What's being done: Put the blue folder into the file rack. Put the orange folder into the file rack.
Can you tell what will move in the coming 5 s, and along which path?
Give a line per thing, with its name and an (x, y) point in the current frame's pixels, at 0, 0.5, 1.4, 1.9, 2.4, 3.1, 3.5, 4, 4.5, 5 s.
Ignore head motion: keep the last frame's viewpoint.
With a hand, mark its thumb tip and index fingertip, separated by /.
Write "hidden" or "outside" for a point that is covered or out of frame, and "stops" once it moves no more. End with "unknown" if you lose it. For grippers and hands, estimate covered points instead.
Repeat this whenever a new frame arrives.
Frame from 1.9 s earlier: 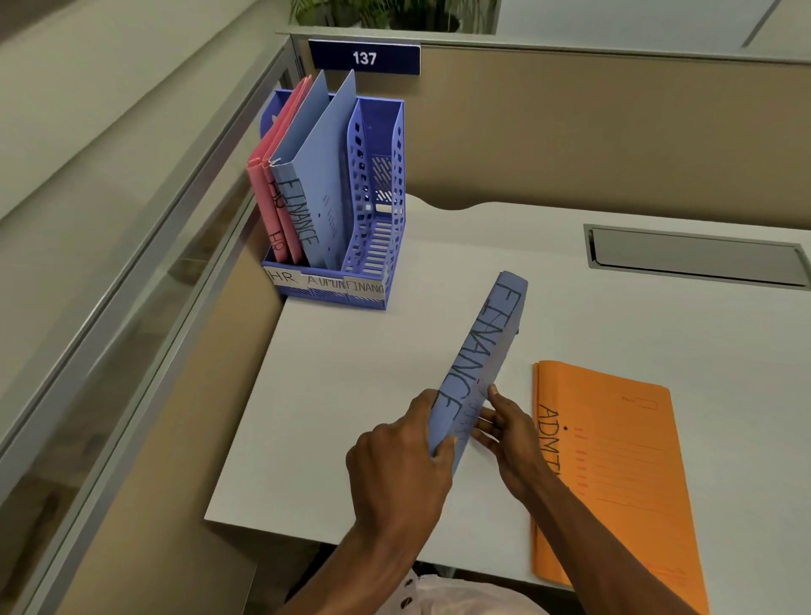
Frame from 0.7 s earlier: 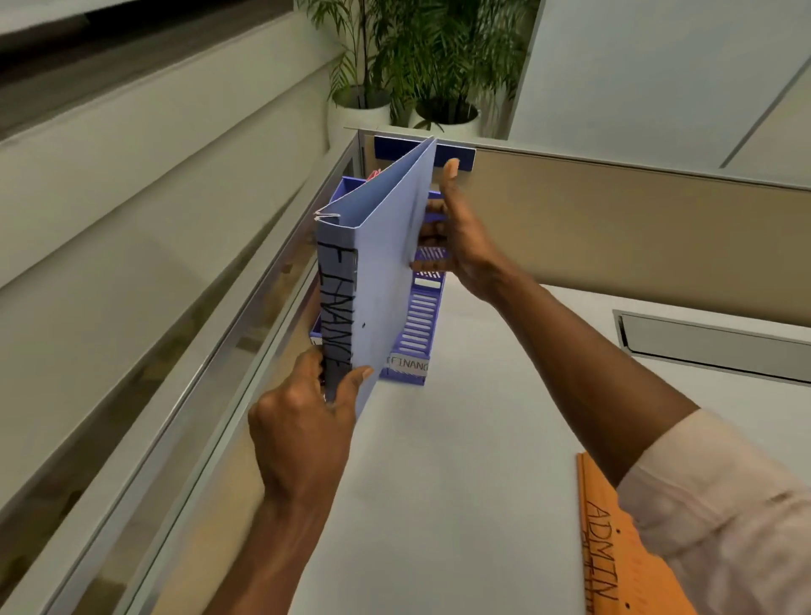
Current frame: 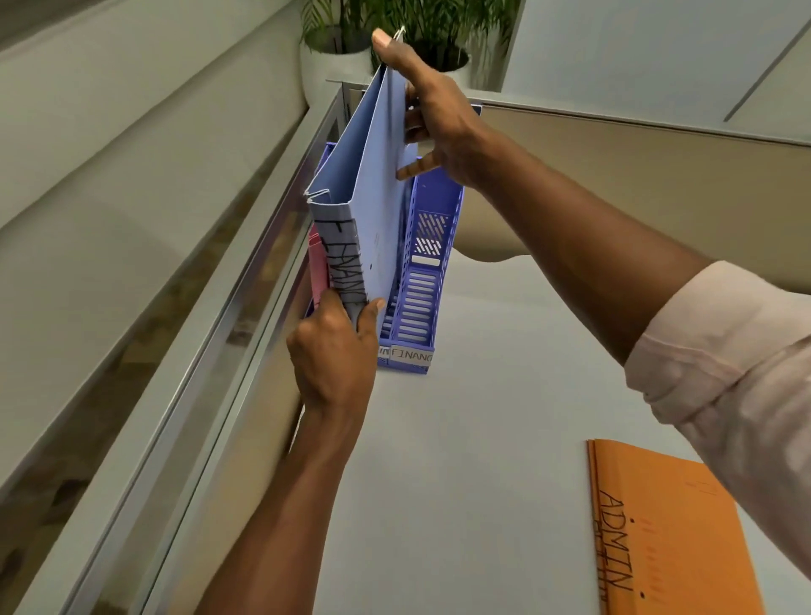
blue FINANCE folder: (365, 209) (375, 206) (381, 238) (374, 234) (367, 252) stops
orange ADMIN folder: (669, 533) (669, 533) (669, 533) (669, 533) (669, 533) (685, 580) (682, 584) (716, 579) (743, 486) (579, 381)
left hand: (384, 302)/(344, 298) (388, 292)/(358, 309) (384, 314)/(363, 335) (365, 310)/(348, 316) (498, 492)/(475, 496) (655, 594)/(611, 564) (679, 610)/(627, 572) (745, 614)/(699, 566) (803, 603)/(755, 539) (596, 504)/(564, 465)
right hand: (379, 53)/(392, 83) (395, 81)/(398, 103) (387, 177)/(405, 167) (397, 290)/(409, 278) (591, 519)/(594, 510) (729, 577)/(761, 566) (721, 585)/(750, 576) (749, 572)/(757, 574) (777, 521)/(737, 524) (643, 379)/(622, 363)

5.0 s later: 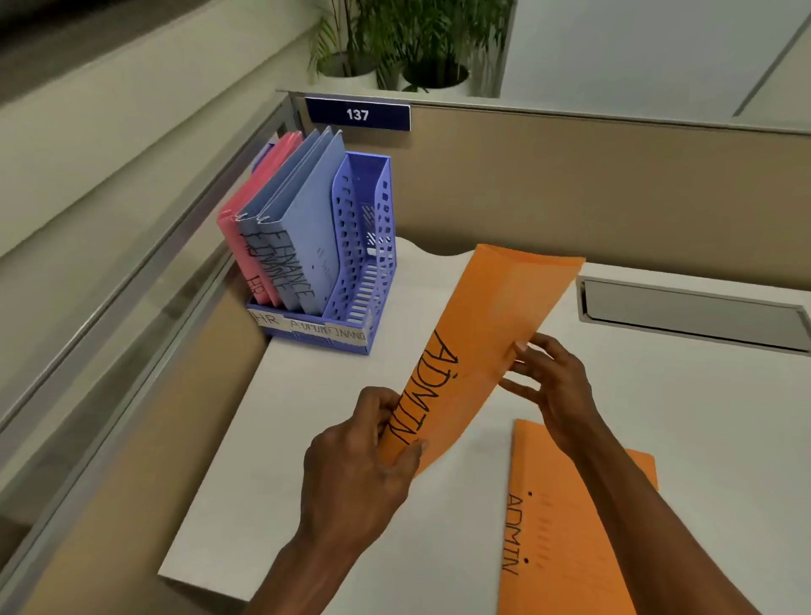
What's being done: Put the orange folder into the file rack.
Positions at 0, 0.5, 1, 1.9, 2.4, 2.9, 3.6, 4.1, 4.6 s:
orange ADMIN folder: (475, 349) (301, 204) (313, 185) (338, 236) stops
orange ADMIN folder: (570, 533) (570, 533) (570, 533) (570, 533) (570, 533) (570, 533) (570, 533) (576, 552) (585, 521)
left hand: (422, 435)/(395, 399) (290, 320)/(261, 310) (322, 271)/(298, 270) (331, 277)/(305, 286) (325, 276)/(308, 293) (345, 322)/(319, 334) (531, 559)/(498, 538) (541, 587)/(523, 574) (545, 552)/(532, 506)
right hand: (512, 339)/(509, 329) (337, 102)/(335, 137) (307, 40)/(319, 84) (331, 151)/(355, 140) (325, 202)/(335, 182) (379, 363)/(390, 335) (633, 586)/(662, 577) (625, 582)/(666, 585) (611, 556)/(638, 563)

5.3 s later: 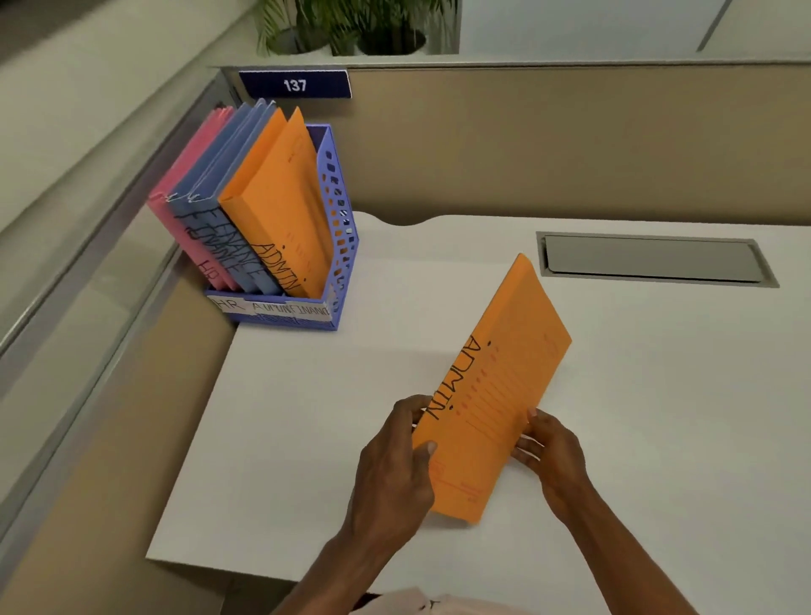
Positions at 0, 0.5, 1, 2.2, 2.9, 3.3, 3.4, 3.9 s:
orange ADMIN folder: (494, 387) (375, 311) (318, 251) (289, 162) (309, 164) (324, 195) (319, 198) (289, 192)
left hand: (425, 436)/(432, 404) (303, 415)/(275, 377) (254, 375)/(247, 356) (288, 270)/(278, 269) (303, 272)/(293, 271) (308, 271)/(298, 274) (303, 265)/(294, 270) (267, 236)/(254, 239)
right hand: (532, 411)/(522, 410) (432, 314)/(429, 322) (322, 201)/(355, 213) (243, 29)/(263, 76) (271, 63)/(278, 88) (292, 129)/(309, 121) (290, 131)/(310, 122) (247, 182)/(261, 167)

